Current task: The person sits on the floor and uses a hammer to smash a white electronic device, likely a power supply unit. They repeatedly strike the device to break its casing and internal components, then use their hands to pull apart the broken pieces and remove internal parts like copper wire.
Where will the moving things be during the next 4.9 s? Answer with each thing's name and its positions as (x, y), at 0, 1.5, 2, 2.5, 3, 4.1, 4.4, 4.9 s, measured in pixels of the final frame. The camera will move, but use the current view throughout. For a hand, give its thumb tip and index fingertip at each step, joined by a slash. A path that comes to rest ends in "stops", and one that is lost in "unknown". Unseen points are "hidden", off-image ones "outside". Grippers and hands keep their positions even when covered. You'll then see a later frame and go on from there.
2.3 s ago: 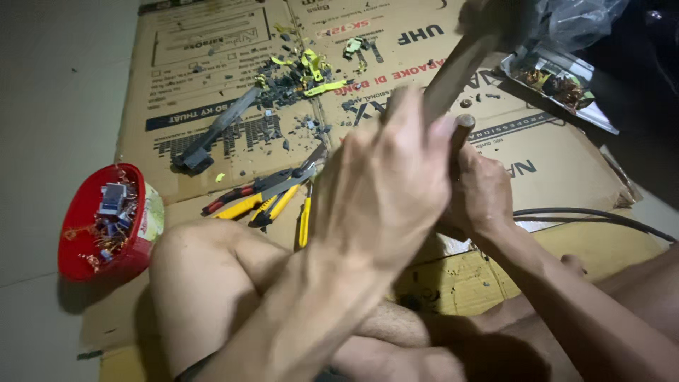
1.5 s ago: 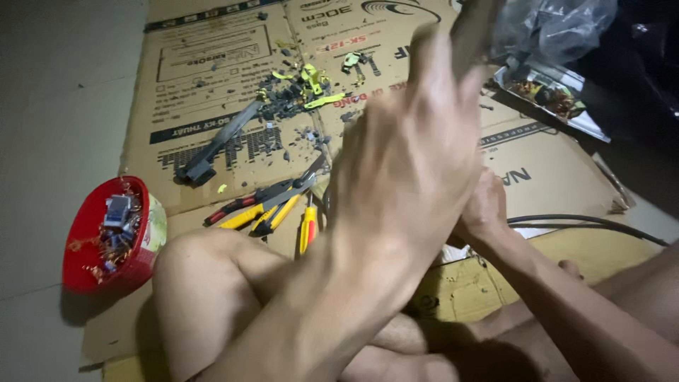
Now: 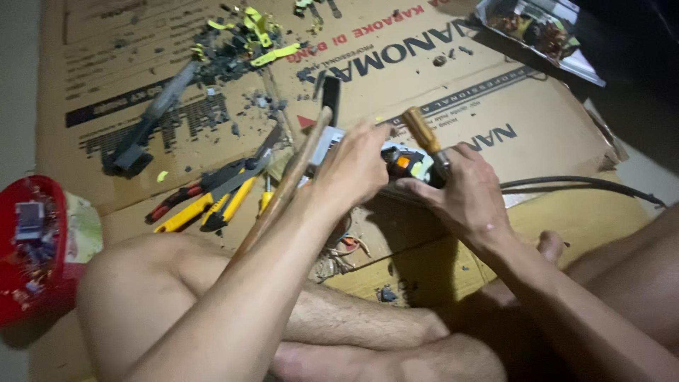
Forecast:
yellow-handled screwdriver: (435, 152) (418, 212) (415, 215) (433, 176) (437, 169) (473, 102) (461, 119) (450, 124)
white power supply unit: (382, 170) (389, 171) (389, 171) (389, 171) (389, 171) (392, 179) (390, 182) (389, 184)
copper coil transformer piece: (407, 163) (402, 181) (402, 186) (411, 165) (419, 171) (416, 163) stops
left hand: (378, 162)/(390, 138) (386, 180)/(394, 181) (373, 170)/(387, 158) (387, 176)/(378, 158) (395, 172)/(393, 162) (400, 181)/(405, 149) (399, 176)/(404, 148) (395, 175)/(402, 147)
right hand: (412, 176)/(437, 177) (420, 212)/(419, 206) (418, 210)/(415, 204) (433, 186)/(433, 181) (423, 174)/(432, 180) (456, 98)/(444, 117) (434, 119)/(419, 147) (426, 136)/(429, 146)

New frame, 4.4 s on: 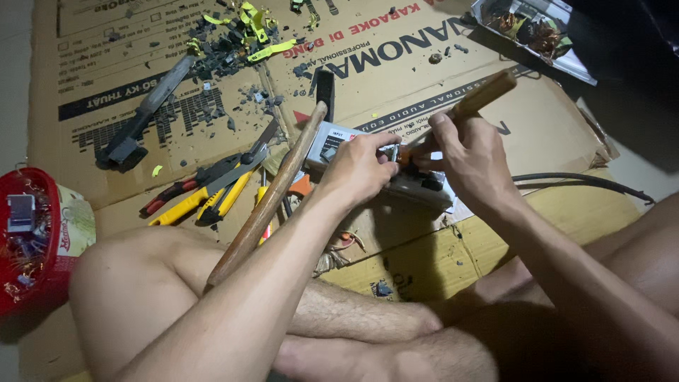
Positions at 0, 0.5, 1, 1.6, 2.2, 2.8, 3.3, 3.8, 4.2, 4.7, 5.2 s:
wooden-handled hammer: (293, 162) (293, 162) (293, 162) (293, 162) (300, 143) (362, 53) (379, 111) outside (351, 34) (270, 101) (276, 164)
yellow-handled screwdriver: (456, 112) (445, 118) (443, 121) (441, 116) (425, 112) (418, 109) (412, 112) (417, 108) (412, 114) (409, 132) (409, 139)
white power supply unit: (386, 174) (385, 175) (383, 176) (383, 173) (372, 195) (372, 195) (372, 195) (372, 195) (372, 195) (372, 195) (378, 179)
left hand: (394, 170)/(400, 142) (391, 169)/(398, 142) (385, 166)/(397, 142) (382, 160)/(397, 140) (322, 158)/(295, 139) (354, 104)/(337, 111) (362, 153)/(332, 165) outside/(338, 9) (309, 119)/(338, 6) (279, 151)/(269, 146) (448, 80)/(416, 148)
right hand: (429, 112)/(415, 140) (422, 130)/(424, 140) (421, 125)/(425, 140) (421, 132)/(431, 135) (411, 139)/(424, 137) (403, 133)/(420, 131) (405, 129)/(417, 139) (407, 129)/(418, 132) (428, 142)/(415, 116) (407, 152)/(411, 154) (392, 150)/(399, 152)

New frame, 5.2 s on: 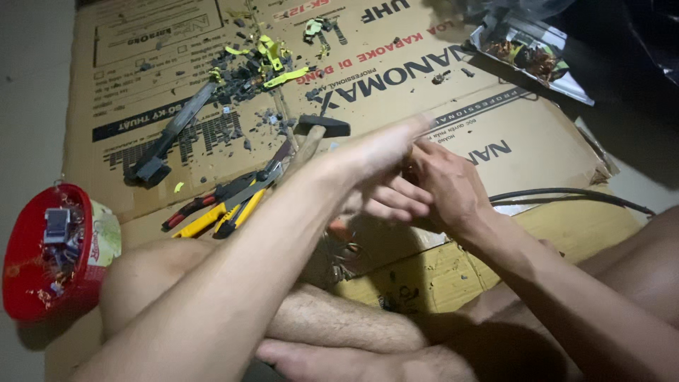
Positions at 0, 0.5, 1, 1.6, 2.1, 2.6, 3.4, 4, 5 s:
yellow-handled screwdriver: (412, 157) (378, 188) (374, 193) (371, 200) (376, 193) hidden hidden hidden hidden
white power supply unit: (381, 192) (385, 182) (393, 181) (393, 187) (388, 185) (397, 173) (400, 192) (408, 180) (390, 176)
left hand: (442, 107)/(419, 165) (378, 198)/(372, 216) (393, 191)/(377, 202) (368, 195)/(353, 214) (379, 197)/(365, 205) (385, 197)/(378, 198) (402, 179)/(392, 175) (398, 180)/(385, 185) (383, 185)/(368, 183)
right hand: (397, 168)/(404, 169) (410, 194)/(422, 169) (394, 205)/(418, 183) (399, 201)/(421, 180) (396, 199)/(419, 181) (401, 204)/(418, 179) (408, 200)/(420, 175) (398, 209)/(413, 186) (396, 206)/(414, 184)

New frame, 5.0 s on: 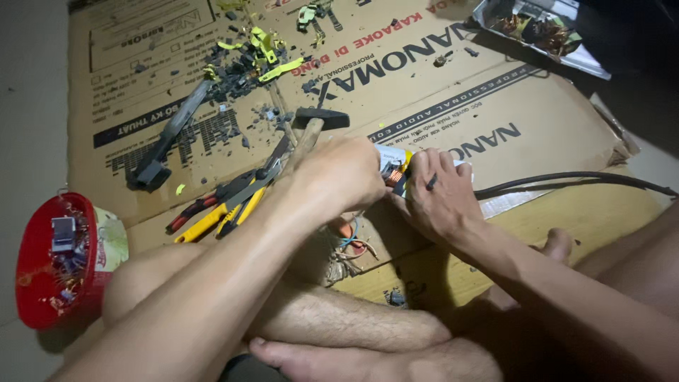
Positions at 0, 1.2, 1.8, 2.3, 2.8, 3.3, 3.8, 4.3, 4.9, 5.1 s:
yellow-handled screwdriver: hidden (368, 190) (376, 184) (369, 176) (353, 168) (352, 200) (386, 169) (381, 179) (370, 172) (364, 175)
white power supply unit: (388, 170) (380, 169) (379, 167) (374, 168) (376, 172) (374, 178) (379, 174) stops
copper coil transformer piece: (399, 177) (398, 178) (398, 176) (406, 166) (414, 166) (416, 172) (421, 175) (416, 189) (412, 180) (405, 175)
left hand: (381, 180)/(366, 178) (361, 197)/(377, 205) (362, 204)/(370, 213) (363, 181)/(375, 197) (363, 172)/(360, 186) (379, 193)/(371, 195) (419, 170)/(403, 169) (412, 195)/(405, 182) (389, 182)/(387, 165) (380, 179)/(378, 172)
right hand: (399, 199)/(417, 175) (388, 195)/(415, 172) (393, 191)/(415, 172) (393, 173)/(418, 173) (401, 176)/(423, 162) (411, 189)/(423, 160) (420, 195)/(420, 153) (406, 212)/(420, 169) (428, 205)/(428, 183) (415, 202)/(419, 179)

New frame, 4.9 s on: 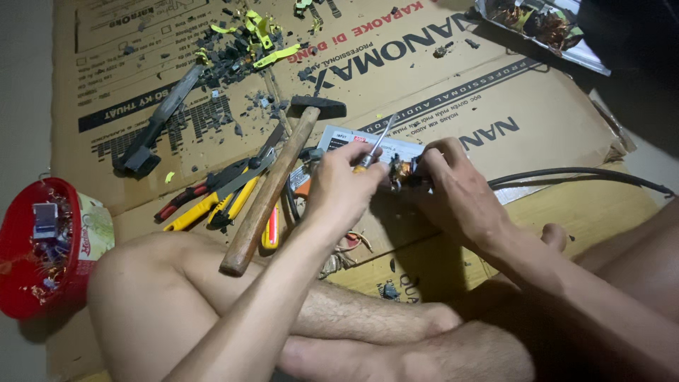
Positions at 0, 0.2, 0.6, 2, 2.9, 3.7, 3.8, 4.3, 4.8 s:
yellow-handled screwdriver: (366, 161) (360, 165) (365, 176) hidden hidden (369, 186) (369, 187) (364, 190) (373, 184)
left hand: (386, 173)/(384, 155) (377, 169)/(375, 163) (359, 183)/(368, 190) (366, 173)/(356, 176) (371, 172)/(359, 171) (378, 191)/(381, 188) (374, 192)/(378, 187) (373, 199)/(375, 187) (377, 185)/(382, 181)
right hand: (424, 198)/(425, 176) (412, 194)/(416, 171) (411, 178)/(411, 147) (400, 176)/(407, 151) (400, 173)/(408, 150) (407, 173)/(413, 145) (407, 175)/(412, 146) stops

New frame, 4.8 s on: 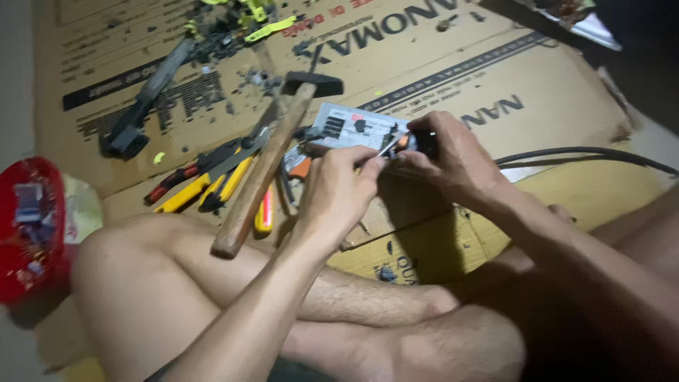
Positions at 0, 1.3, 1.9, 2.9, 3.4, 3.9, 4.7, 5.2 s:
yellow-handled screwdriver: (371, 161) (358, 176) (369, 162) (377, 146) (373, 158) (364, 154) hidden hidden
copper coil transformer piece: (406, 141) (401, 136) (402, 135) (404, 137) (400, 137) (401, 151) (402, 148) (378, 151)
left hand: (375, 162)/(380, 159) (365, 178)/(365, 170) (370, 171)/(373, 170) (359, 169)/(365, 160) (362, 192)/(372, 175) (359, 169)/(370, 175) (345, 143)/(346, 151) (334, 146)/(335, 158)
right hand: (405, 158)/(412, 124) (404, 146)/(388, 125) (400, 147)/(407, 116) (398, 154)/(412, 126) (399, 160)/(409, 123) (410, 163)/(396, 122) (409, 164)/(398, 128) (385, 173)/(384, 136)

